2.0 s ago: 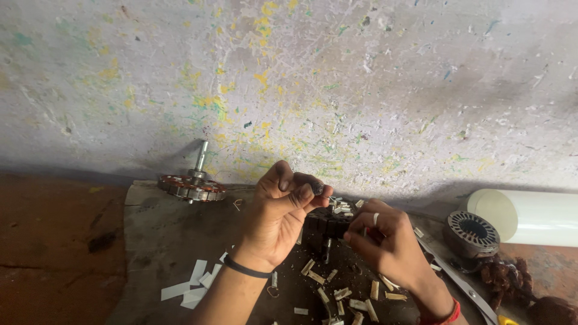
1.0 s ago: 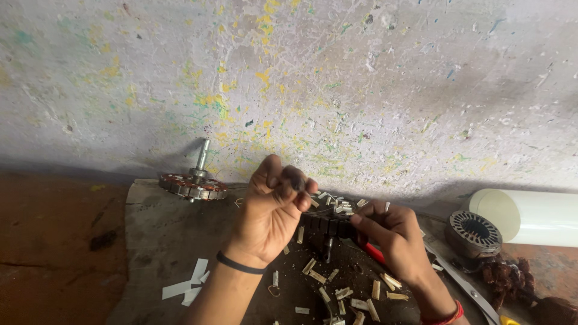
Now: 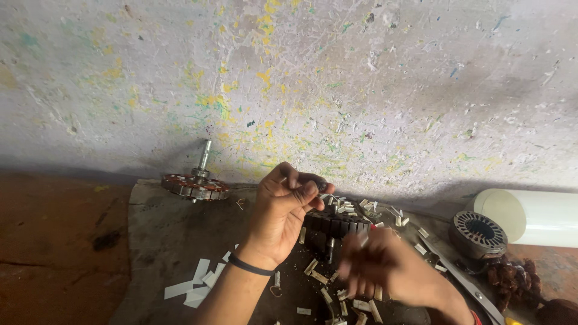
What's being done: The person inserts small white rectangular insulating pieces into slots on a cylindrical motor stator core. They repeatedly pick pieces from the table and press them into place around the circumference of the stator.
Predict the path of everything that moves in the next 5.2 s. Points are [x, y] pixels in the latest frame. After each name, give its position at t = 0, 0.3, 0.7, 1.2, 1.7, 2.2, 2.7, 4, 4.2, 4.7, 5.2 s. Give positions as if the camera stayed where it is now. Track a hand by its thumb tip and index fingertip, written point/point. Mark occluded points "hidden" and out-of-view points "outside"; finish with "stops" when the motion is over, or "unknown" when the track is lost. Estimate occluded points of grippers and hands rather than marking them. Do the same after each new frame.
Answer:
small dark coil of thin wire: [316, 183] [306, 175] [296, 171] [304, 176] [308, 175] [315, 180] [336, 194] [344, 215] [350, 217] [345, 215] [345, 211]
left hand: [312, 184]/[295, 187] [300, 178]/[284, 180] [290, 177]/[274, 179] [297, 179]/[283, 181] [301, 179]/[285, 181] [312, 182]/[291, 184] [334, 194]/[314, 202] [339, 212]/[317, 217] [348, 213]/[318, 217] [344, 213]/[314, 213] [342, 210]/[312, 209]
right hand: [355, 267]/[343, 269] [368, 257]/[340, 230] [348, 264]/[347, 243] [353, 220]/[344, 216] [385, 216]/[382, 218] [361, 315]/[360, 303] [330, 237]/[326, 219] [357, 222]/[354, 216] [352, 220]/[347, 213] [347, 222]/[340, 216] [349, 224]/[345, 217]

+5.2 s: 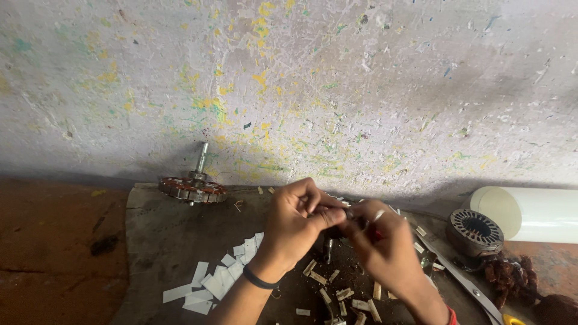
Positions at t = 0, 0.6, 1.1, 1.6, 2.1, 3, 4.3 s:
small dark coil of thin wire: [345, 214] [344, 217] [345, 213] [340, 220] [326, 199] [324, 214] [323, 240]
left hand: [342, 212]/[312, 213] [341, 212]/[307, 210] [340, 212]/[314, 209] [335, 217]/[309, 211] [319, 198]/[293, 197] [317, 212]/[293, 207] [313, 235]/[293, 218]
right hand: [349, 226]/[345, 220] [345, 222]/[343, 216] [342, 255]/[341, 245] [337, 267]/[328, 249] [344, 215]/[345, 207] [345, 259]/[340, 245] [376, 203]/[368, 208]

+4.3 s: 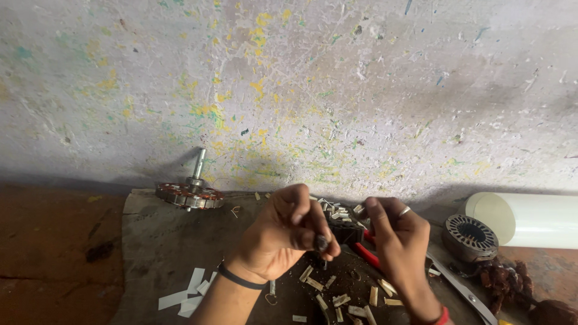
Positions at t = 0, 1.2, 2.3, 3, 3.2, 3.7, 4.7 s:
small dark coil of thin wire: [321, 242] [333, 207] [344, 217] [355, 232] [351, 221] [353, 227] [343, 211]
left hand: [311, 236]/[292, 220] [331, 205]/[310, 209] [343, 217]/[345, 205] [352, 232]/[353, 221] [348, 221]/[347, 211] [352, 228]/[351, 220] [343, 213]/[343, 202]
right hand: [372, 206]/[365, 211] [333, 234]/[330, 226] [351, 223]/[349, 222] [369, 211]/[369, 205] [349, 220]/[344, 214] [361, 220]/[358, 210] [345, 231]/[341, 222]

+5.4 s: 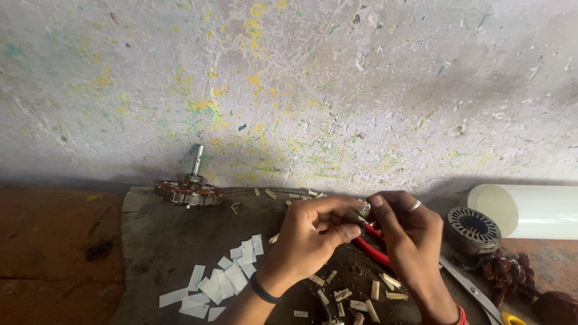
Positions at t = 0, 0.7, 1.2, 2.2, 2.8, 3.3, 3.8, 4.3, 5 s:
small dark coil of thin wire: [355, 229] [351, 214] [347, 212] [348, 212] [358, 230] [356, 227] [345, 213] [351, 224] [348, 212]
left hand: [356, 234]/[361, 211] [349, 218]/[353, 192] [347, 211]/[346, 200] [344, 210]/[346, 202] [356, 229]/[356, 220] [347, 220]/[353, 217] [341, 209]/[343, 203] [343, 223]/[346, 216] [344, 215]/[348, 204]
right hand: [376, 204]/[370, 203] [356, 216]/[353, 198] [353, 220]/[354, 209] [348, 220]/[348, 211] [369, 209]/[366, 199] [370, 216]/[369, 212] [344, 224]/[343, 214] [361, 218]/[361, 212] [348, 230]/[348, 220]

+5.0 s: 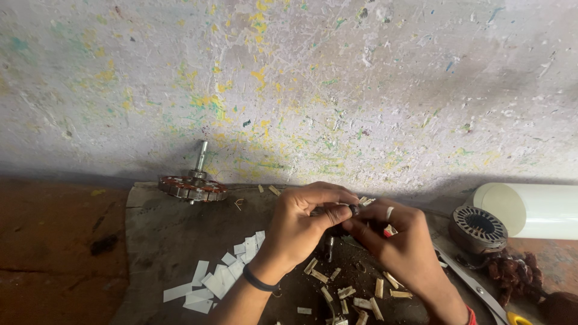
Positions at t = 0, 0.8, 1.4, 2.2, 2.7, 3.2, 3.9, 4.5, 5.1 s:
small dark coil of thin wire: [352, 210] [339, 202] [325, 186] [312, 181] [313, 189] [340, 207] [357, 219] [350, 220] [347, 209]
left hand: [349, 213]/[353, 202] [338, 202]/[342, 192] [322, 189]/[326, 178] [311, 184]/[311, 173] [313, 191]/[312, 182] [338, 212]/[335, 200] [353, 222]/[354, 211] [347, 221]/[348, 211] [342, 211]/[339, 204]
right hand: [352, 228]/[353, 218] [326, 253]/[326, 241] [340, 217]/[340, 206] [347, 267]/[343, 264] [352, 260]/[348, 247] [339, 237]/[343, 215] [363, 216]/[361, 211] [363, 224]/[362, 218] [343, 247]/[339, 236]

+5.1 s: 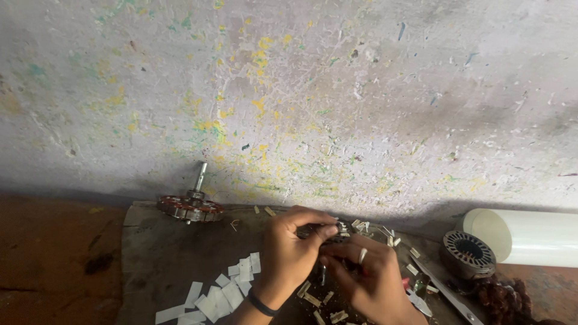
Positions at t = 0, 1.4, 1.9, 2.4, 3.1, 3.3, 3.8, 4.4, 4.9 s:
small dark coil of thin wire: [337, 227] [365, 230] [357, 232] [357, 229] [332, 222] [331, 222] [325, 214] [322, 236] [323, 256]
left hand: [332, 229]/[330, 222] [252, 181]/[265, 183] [291, 195]/[288, 167] [290, 194]/[291, 205] [330, 227]/[334, 215] [331, 232]/[334, 216] [325, 219]/[325, 207] [322, 237]/[328, 227] [318, 261]/[328, 252]
right hand: [332, 263]/[329, 252] [366, 229]/[357, 222] [360, 232]/[355, 223] [359, 228]/[352, 224] [339, 224]/[338, 218] [336, 223]/[334, 218] [325, 236]/[323, 224] [333, 240]/[333, 231] [341, 249]/[327, 230]

